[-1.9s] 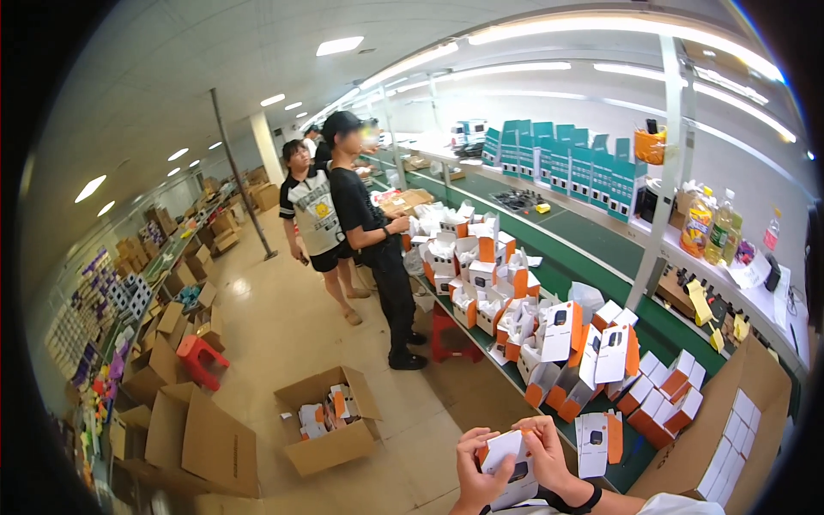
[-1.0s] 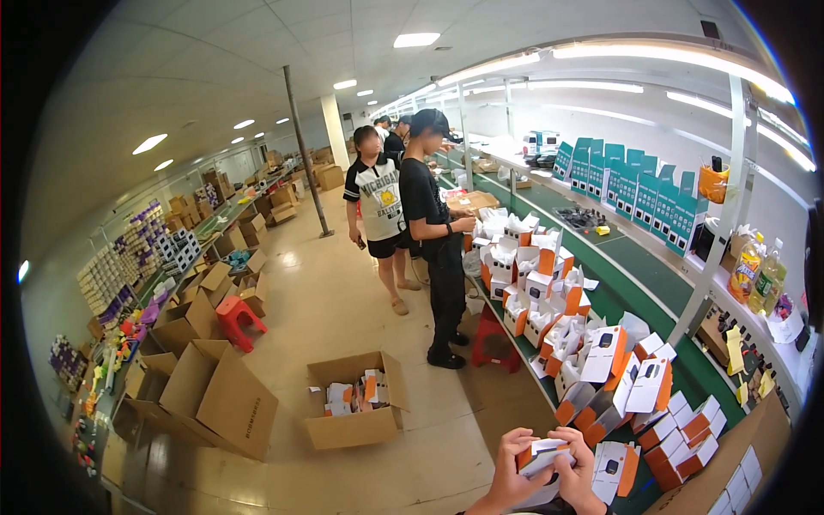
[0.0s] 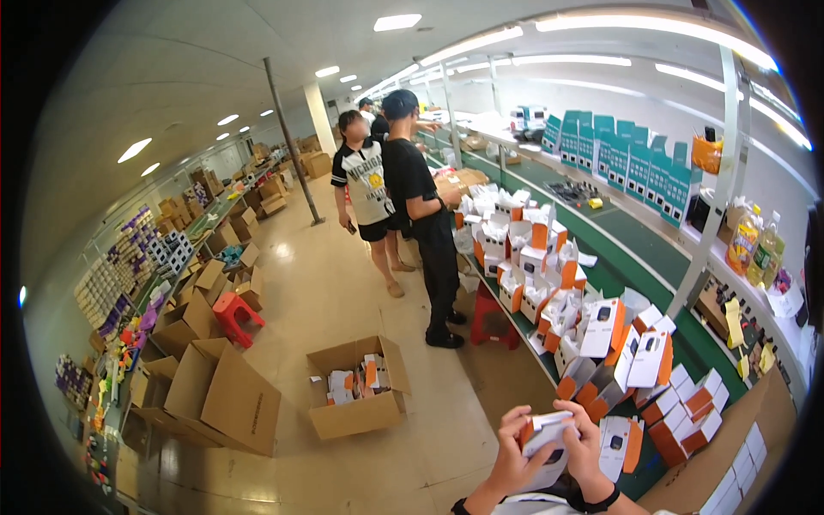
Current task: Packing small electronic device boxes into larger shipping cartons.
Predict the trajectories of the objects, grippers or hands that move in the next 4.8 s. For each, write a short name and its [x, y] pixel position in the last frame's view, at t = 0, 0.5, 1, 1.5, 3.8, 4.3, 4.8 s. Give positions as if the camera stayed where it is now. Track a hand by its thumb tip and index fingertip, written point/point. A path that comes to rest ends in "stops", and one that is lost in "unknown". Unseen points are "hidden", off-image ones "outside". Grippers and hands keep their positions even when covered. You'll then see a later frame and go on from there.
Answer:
white and orange product box: [546, 447] [545, 433] [550, 427] [543, 431] [550, 436] [553, 440] [554, 429]
left hand: [553, 443]/[527, 421] [544, 432]/[530, 416] [549, 444]/[521, 423] [545, 448]/[516, 428] [552, 458]/[530, 439] [561, 465]/[533, 439] [565, 452]/[532, 417]
right hand: [566, 430]/[559, 431] [562, 416]/[560, 429] [554, 446]/[581, 411] [549, 449]/[561, 425] [557, 438]/[567, 409] [567, 444]/[572, 411] [564, 447]/[571, 402]

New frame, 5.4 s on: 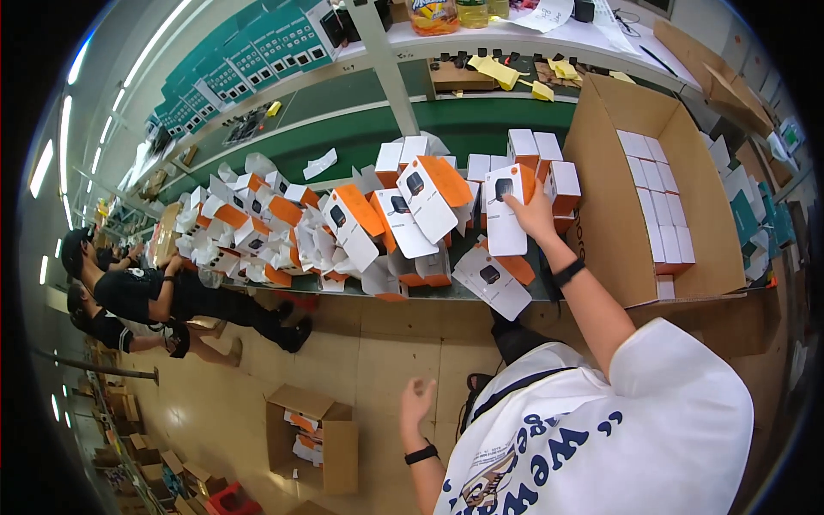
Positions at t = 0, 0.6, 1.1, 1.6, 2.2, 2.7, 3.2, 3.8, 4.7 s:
white and orange product box: [507, 210] [493, 176] stops
white and orange product box: [493, 279] [498, 270] [481, 287] [433, 345] [396, 431] [402, 455] [406, 458] [405, 456] [369, 454]
left hand: [433, 382]/[421, 379] [466, 412]/[469, 415] [457, 397]/[457, 400] [417, 344]/[418, 334] [401, 411]/[367, 408] [402, 424]/[371, 431] [401, 422]/[394, 440] [404, 415]/[384, 418] [407, 438]/[372, 451]
right hand: [503, 196]/[528, 177] [507, 254]/[522, 239] [505, 278]/[517, 263] [451, 322]/[441, 275] [406, 407]/[388, 378] [410, 433]/[383, 399] [411, 436]/[383, 407] [397, 410]/[396, 405] [389, 429]/[348, 402]

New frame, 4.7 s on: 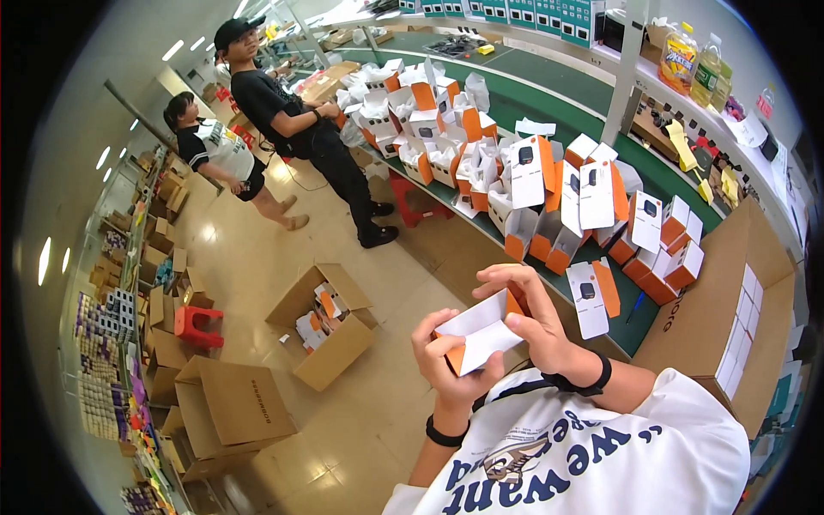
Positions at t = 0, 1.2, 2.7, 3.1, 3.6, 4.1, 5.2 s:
white and orange product box: [480, 332] [540, 274] hidden hidden hidden hidden hidden
device in white bag: [627, 178] [627, 178] [627, 178] [632, 190] [635, 198] [639, 219] [651, 175]
left hand: [503, 348]/[462, 340] [466, 337]/[453, 329] [509, 363]/[503, 360] [480, 366]/[473, 370] [468, 400]/[461, 400] [483, 382]/[477, 387] [559, 288]/[535, 247]
right hand: [505, 325]/[491, 279] [545, 282]/[560, 258] [571, 181]/[545, 167] [601, 139]/[582, 139] [645, 194]/[645, 187] [642, 228]/[641, 204] [657, 188]/[644, 153]

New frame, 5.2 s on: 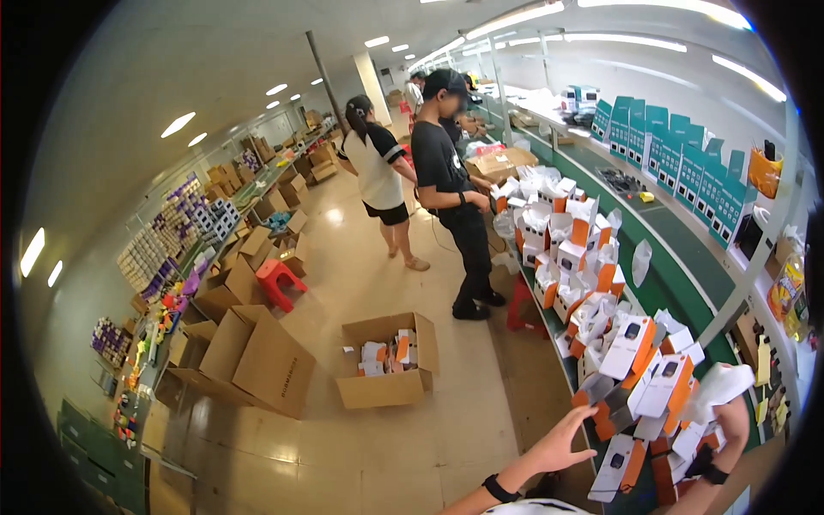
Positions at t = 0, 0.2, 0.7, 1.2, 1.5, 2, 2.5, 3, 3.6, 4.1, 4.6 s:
device in white bag: [716, 390] [595, 429] [487, 440] [522, 412] [531, 375] [547, 310] [522, 290] [489, 270] [482, 266] [492, 246] [514, 252]
device in white bag: [641, 261] [641, 261] [641, 261] [641, 261] [641, 261] [641, 261] [641, 261] [641, 261] [657, 291] [650, 283] [593, 254]
left hand: [593, 450]/[596, 409] [582, 464]/[581, 413] [493, 465]/[493, 438] [521, 446]/[529, 418] [517, 376]/[529, 372] [536, 310]/[534, 313] [516, 290]/[515, 295] [486, 271]/[486, 277] [475, 266]/[473, 276] [491, 250]/[485, 253] [511, 253]/[516, 254]
right hand: [713, 404]/[721, 367] [597, 435]/[588, 413] [478, 471]/[485, 440] [524, 426]/[538, 405] [711, 334]/[713, 332] [692, 365]/[692, 367] [699, 352]/[694, 359] [645, 213]/[654, 225] [646, 290]/[665, 287] [649, 275]/[655, 279] [581, 241]/[598, 239]

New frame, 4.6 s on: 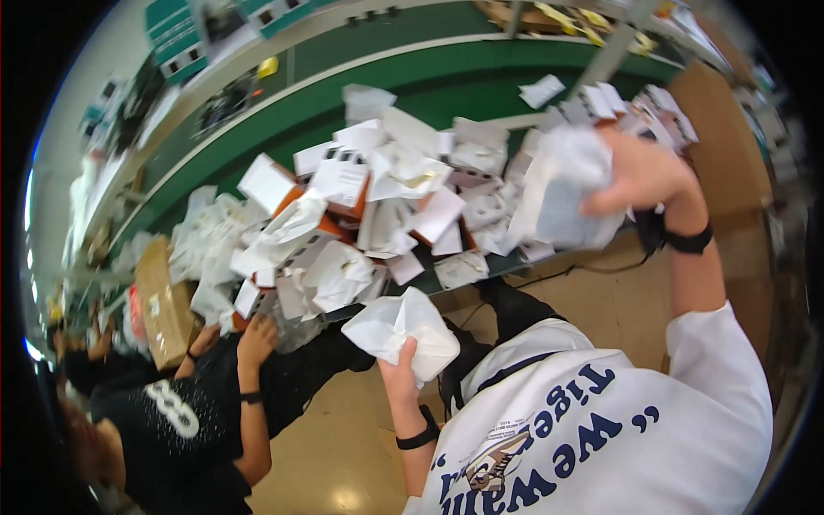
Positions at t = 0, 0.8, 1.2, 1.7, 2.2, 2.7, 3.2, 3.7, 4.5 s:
device in white bag: [403, 332] [531, 350] [547, 392] [561, 421] [554, 422] [496, 426] [462, 410] [426, 361] [416, 399]
device in white bag: [566, 189] [551, 365] [553, 384] [569, 418] [556, 414] [500, 415] [465, 399] [430, 352] [422, 392]
device in white bag: [367, 103] [367, 103] [367, 103] [367, 103] [367, 103] [367, 103] [367, 103] [422, 91] [412, 108]
open white and orange product box: hidden [551, 271] [551, 271] [518, 277] [560, 347] [612, 127] [485, 144] [464, 137] [464, 137]
left hand: [409, 339]/[390, 324] [512, 390]/[522, 352] [544, 406]/[534, 368] [544, 422]/[537, 403] [553, 439]/[538, 405] [494, 453]/[479, 416] [465, 437]/[446, 397] [414, 389]/[406, 351] [370, 416]/[389, 407]
right hand: [590, 213]/[559, 167] [571, 381]/[568, 344] [574, 298]/[574, 296] [529, 281]/[527, 276] [568, 324]/[565, 327] [640, 118]/[633, 107] [491, 144]/[484, 139] [449, 105]/[447, 98] [427, 120]/[424, 114]

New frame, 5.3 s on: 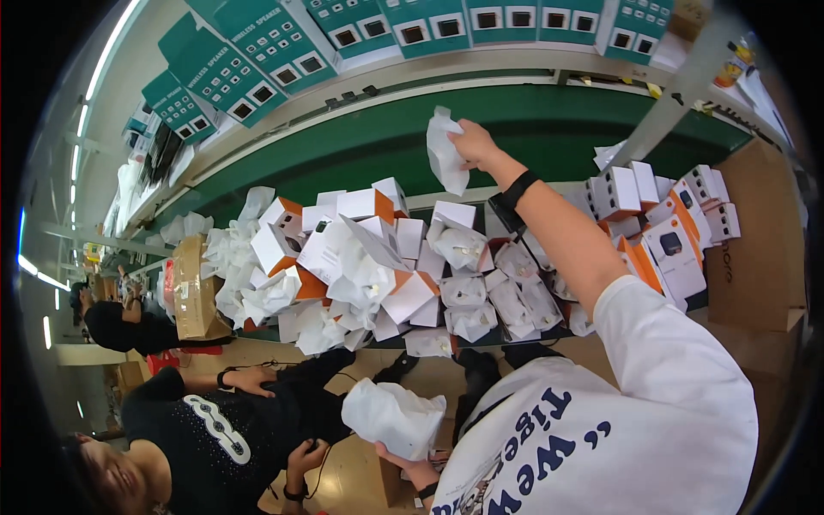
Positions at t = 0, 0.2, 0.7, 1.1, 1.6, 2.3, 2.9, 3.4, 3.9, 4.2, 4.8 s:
device in white bag: [389, 424] [377, 411] [393, 408] [379, 431] [366, 443] [324, 404] hidden hidden hidden hidden hidden
device in white bag: [395, 416] [383, 403] [392, 401] [380, 423] [371, 439] [330, 402] hidden hidden hidden hidden hidden
device in white bag: [447, 151] [466, 135] [575, 268] [417, 419] [396, 426] [304, 399] [298, 384] [301, 391] [241, 373] [201, 361] hidden
left hand: [372, 442]/[378, 409] [360, 431]/[369, 399] [374, 429]/[385, 402] [365, 448]/[375, 419] [352, 456]/[366, 425] [318, 414]/[328, 389] [331, 397]/[341, 384] [322, 406]/[339, 383] [259, 389]/[280, 363] [323, 399]/[332, 385] [400, 496]/[407, 493]
right hand: [445, 134]/[453, 122] [469, 111]/[480, 96] [631, 192]/[617, 155] [480, 343]/[475, 303] [411, 384]/[412, 372] [302, 357]/[301, 352] [287, 358]/[294, 357] [287, 371]/[296, 365] [239, 355]/[238, 345] [242, 331]/[245, 330] [372, 435]/[374, 427]

